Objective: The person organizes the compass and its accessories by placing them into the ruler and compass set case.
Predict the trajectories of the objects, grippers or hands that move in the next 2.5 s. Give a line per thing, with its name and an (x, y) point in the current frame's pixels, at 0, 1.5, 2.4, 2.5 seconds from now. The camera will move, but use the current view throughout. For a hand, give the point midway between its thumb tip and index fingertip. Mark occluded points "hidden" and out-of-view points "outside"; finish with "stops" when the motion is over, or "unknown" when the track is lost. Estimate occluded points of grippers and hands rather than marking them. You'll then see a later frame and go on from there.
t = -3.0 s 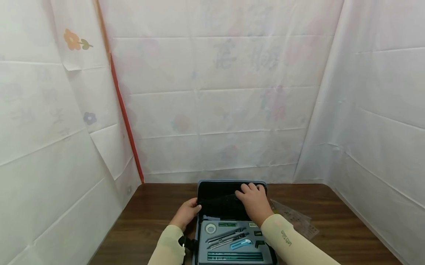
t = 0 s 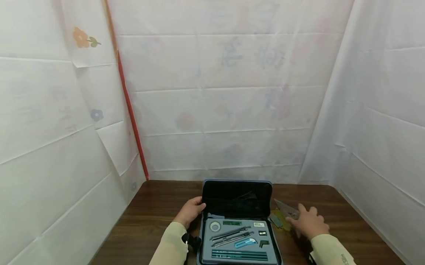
second clear plastic set square: (290, 212) (297, 217) (304, 232) (304, 232)
right hand: (286, 213) (296, 223) (309, 218) (306, 217)

